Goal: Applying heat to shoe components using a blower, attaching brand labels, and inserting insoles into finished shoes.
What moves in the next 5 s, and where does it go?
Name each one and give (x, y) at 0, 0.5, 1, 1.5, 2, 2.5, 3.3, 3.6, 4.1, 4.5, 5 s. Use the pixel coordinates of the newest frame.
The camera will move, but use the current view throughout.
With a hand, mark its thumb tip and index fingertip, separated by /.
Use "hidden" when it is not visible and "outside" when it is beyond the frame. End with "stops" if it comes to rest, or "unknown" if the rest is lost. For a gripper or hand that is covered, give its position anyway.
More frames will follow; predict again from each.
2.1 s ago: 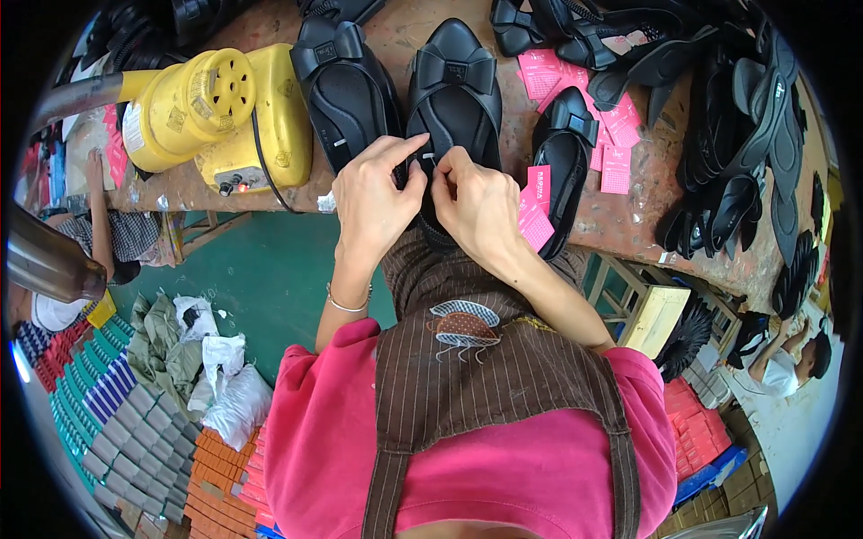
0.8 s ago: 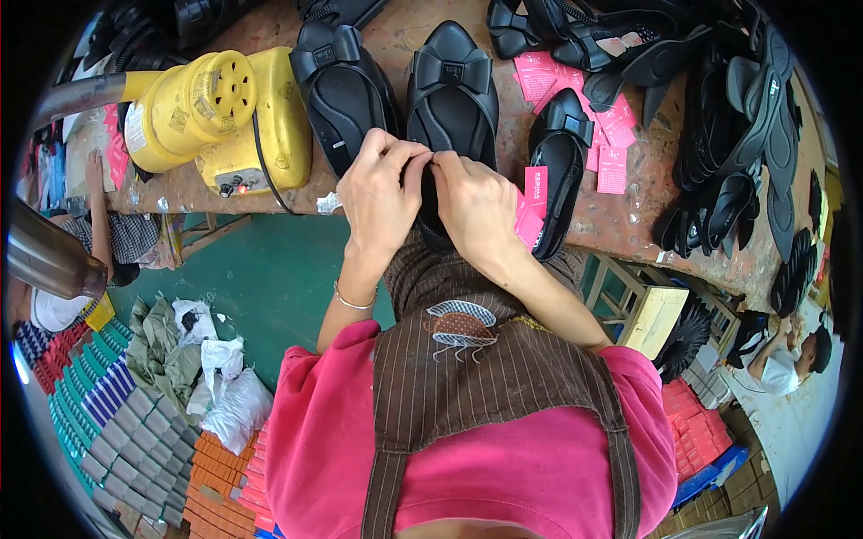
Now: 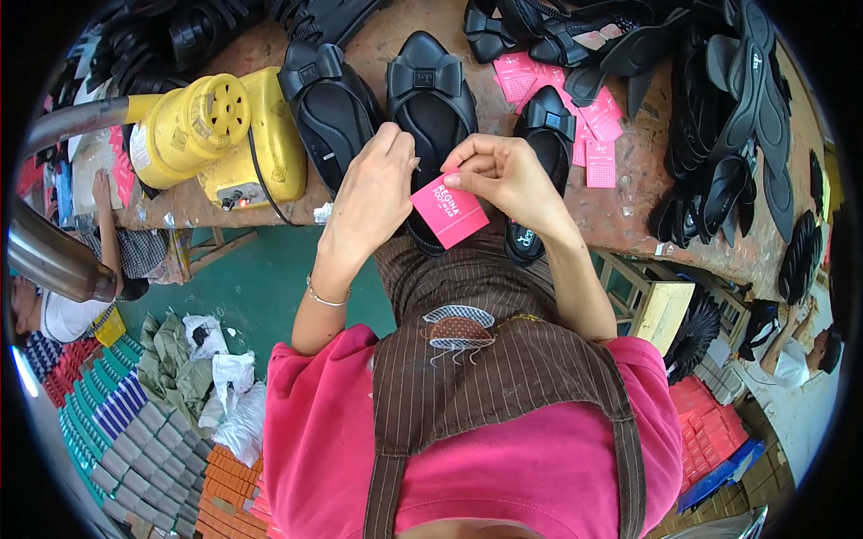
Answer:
black flat shoe with bow: (433, 128) (433, 128) (433, 128) (433, 128) (430, 132) (565, 111) (554, 154) stops
black flat shoe with bow: hidden hidden hidden hidden hidden (436, 128) (436, 128) (425, 145) (422, 142) (424, 138) (433, 125)
pink brand tag: (449, 212) (445, 202) (449, 203) (450, 206) (444, 191) (576, 172) (560, 205) stops
pink brand tag: (600, 164) (600, 164) (600, 164) (600, 164) (600, 164) (612, 165) (535, 173) (531, 178) (534, 175) (518, 168) (467, 203)
left hand: (404, 159)/(404, 154) (394, 154)/(404, 146) (400, 164)/(392, 130) (402, 165)/(391, 132) (386, 156)/(372, 156) (512, 139)/(497, 142) (397, 183)/(388, 162) (397, 181)/(386, 168) (404, 177)/(396, 171) (403, 173)/(396, 170) (400, 161)/(401, 164)
right hand: (451, 181)/(443, 170) (422, 166)/(426, 158) (412, 167)/(425, 161) (409, 175)/(420, 165) (619, 193)/(632, 192) (644, 187)/(643, 179) (438, 169)/(429, 160) (423, 168)/(424, 159) (428, 165)/(426, 162) (431, 166)/(430, 162) (450, 179)/(430, 166)

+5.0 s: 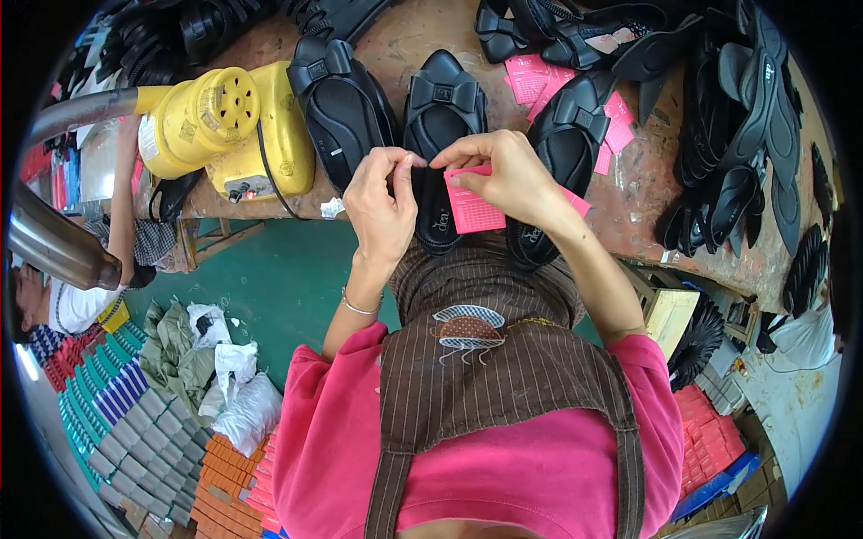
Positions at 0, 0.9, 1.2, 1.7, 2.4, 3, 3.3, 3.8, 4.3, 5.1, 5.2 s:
black flat shoe with bow: (441, 137) (441, 137) (441, 137) (441, 137) (441, 137) (430, 144) (436, 143) (418, 111) (580, 167) (581, 156) (581, 156)
pink brand tag: (473, 202) (437, 196) (429, 181) (415, 184) (425, 192) (428, 169) (431, 170) (425, 141) (577, 176) stops
pink brand tag: hidden hidden hidden (614, 126) (614, 126) (614, 126) (617, 127) (647, 150) (701, 221) (563, 211) (543, 211)
left hand: (408, 158)/(408, 162) (388, 144)/(393, 146) (396, 153)/(404, 144) (391, 159)/(386, 135) (390, 155)/(380, 143) (386, 158)/(370, 154) (390, 163)/(377, 151) (369, 132)/(361, 142) (540, 159)/(533, 148) (418, 141)/(413, 124) (419, 126)/(415, 107)
right hand: (457, 178)/(438, 164) (423, 164)/(419, 152) (412, 152)/(419, 143) (401, 155)/(414, 147) (402, 158)/(411, 151) (606, 171)/(613, 172) (606, 163)/(606, 160) (690, 170)/(681, 146) (735, 222)/(741, 204) (422, 160)/(430, 157) (432, 141)/(438, 143)

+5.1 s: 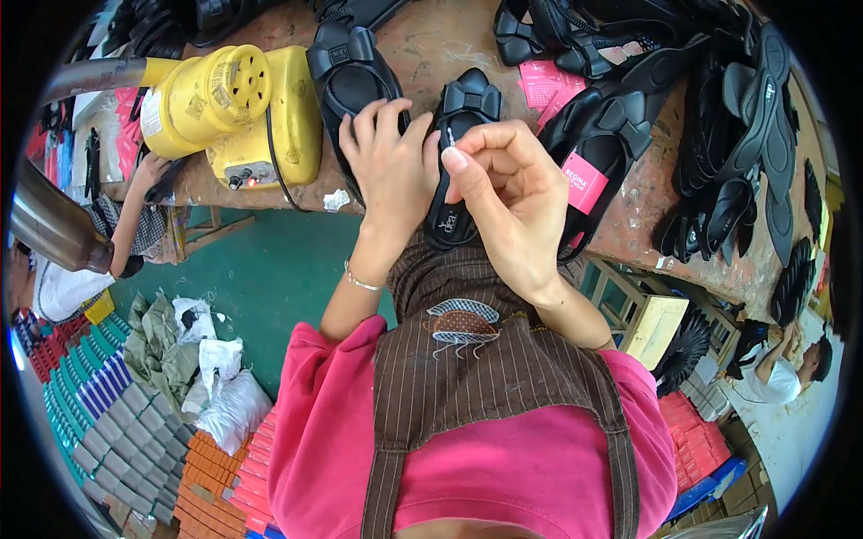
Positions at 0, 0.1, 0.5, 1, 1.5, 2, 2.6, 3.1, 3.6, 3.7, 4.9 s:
pink brand tag: (577, 213) (558, 212) (477, 208) hidden hidden hidden hidden hidden hidden hidden (449, 134)
left hand: (434, 136)/(430, 119) (435, 122)/(431, 103) (427, 167)/(430, 151) (434, 170)/(433, 159) (443, 171)/(445, 163) (430, 168)/(430, 159) (435, 123)/(442, 89) (427, 96)/(436, 73) (444, 89)/(448, 87) (445, 87)/(448, 86) (457, 95)/(443, 90)
right hand: (450, 152)/(456, 150) (454, 136)/(459, 139) (483, 167)/(492, 171) (463, 174)/(470, 176) (465, 176)/(470, 176) (461, 185)/(462, 184) (460, 138)/(467, 141) (459, 131)/(465, 132) (458, 128)/(464, 131) (456, 126)/(462, 128) (453, 118)/(461, 120)

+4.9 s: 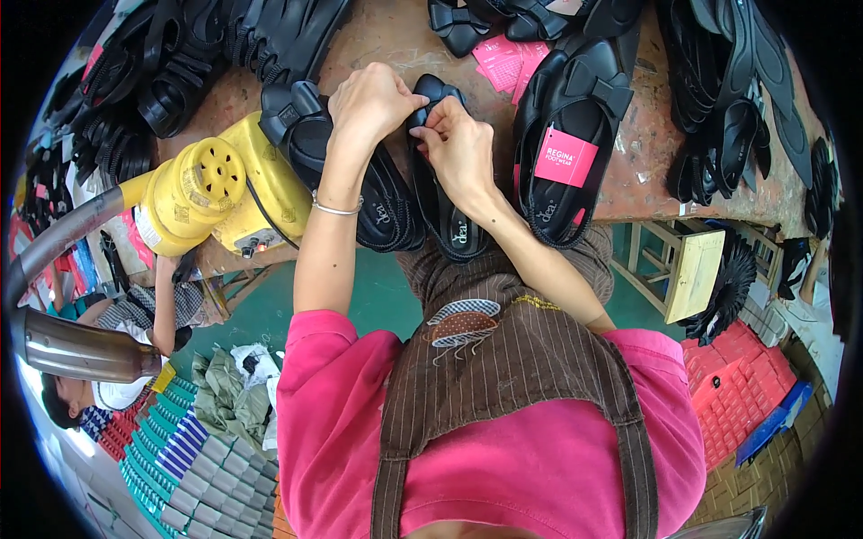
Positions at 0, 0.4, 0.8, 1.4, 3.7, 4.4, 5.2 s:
black flat shoe with bow: (574, 137) (574, 137) (574, 137) (574, 137) (574, 137) (574, 137) (544, 133)
black flat shoe with bow: (437, 164) (438, 168) (444, 172) (444, 176) (444, 176) (444, 176) (414, 40)
pink brand tag: (423, 148) (426, 149) (437, 163) (455, 158) (426, 145) (420, 152) (330, 26)
left hand: (420, 104)/(405, 102) (424, 101)/(411, 99) (424, 93)/(411, 93) (409, 87)/(404, 88) (413, 116)/(412, 97) (411, 119)/(399, 96) (344, 95)/(260, 18)
right hand: (424, 128)/(432, 128) (424, 124)/(434, 121) (427, 125)/(433, 121) (437, 161)/(416, 138) (433, 110)/(441, 82) (423, 120)/(438, 80) (591, 177)/(581, 154)

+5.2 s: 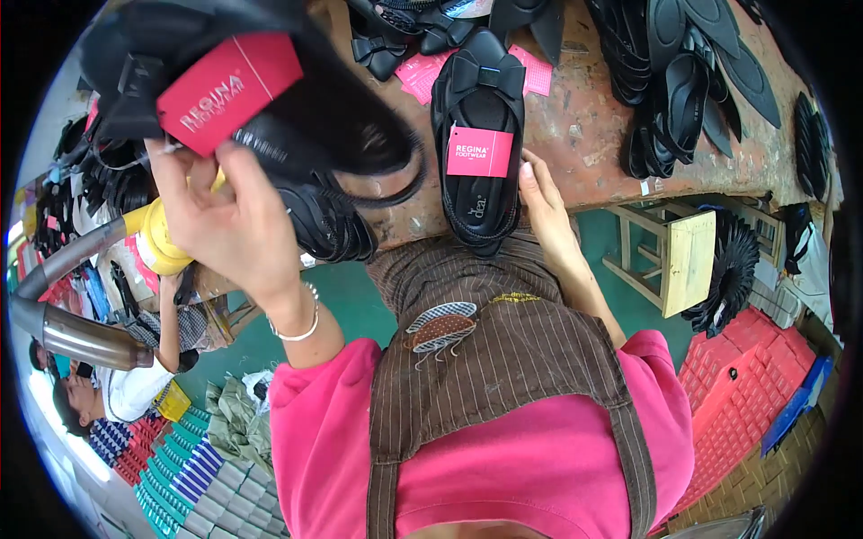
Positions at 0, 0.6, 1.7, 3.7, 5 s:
black flat shoe with bow: (256, 94) (477, 131) hidden hidden hidden
pink brand tag: (229, 92) (470, 117) hidden hidden hidden
left hand: (248, 136)/(186, 96) (484, 186)/(462, 156) (107, 122)/(80, 127) (227, 390)/(63, 315) (173, 336)/(129, 300)
right hand: (522, 166)/(519, 148) (513, 186)/(516, 145) unknown

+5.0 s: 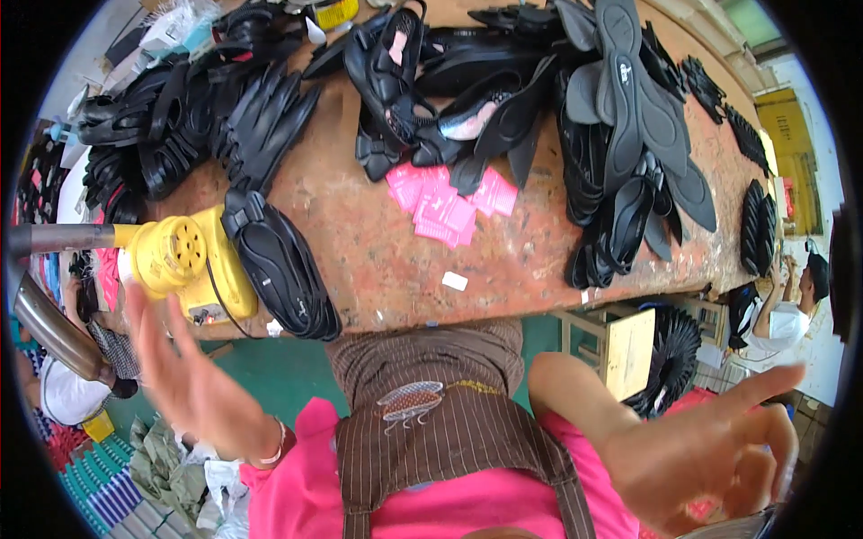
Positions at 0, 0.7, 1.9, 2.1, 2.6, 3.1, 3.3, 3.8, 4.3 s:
stack of black flat shoes with bows: (279, 265) (336, 263) (370, 258) stops
pink brand tag: hidden hidden (438, 265) (419, 273) (427, 269) (428, 271) (425, 273) (407, 328) (371, 318)
left hand: (167, 381)/(123, 331) (331, 310)/(315, 289) (350, 298)/(352, 273) (348, 300)/(350, 274) (349, 299)/(350, 270) (354, 291)/(352, 284) (358, 290)/(353, 287) (353, 294)/(354, 283) (347, 288)/(351, 282)

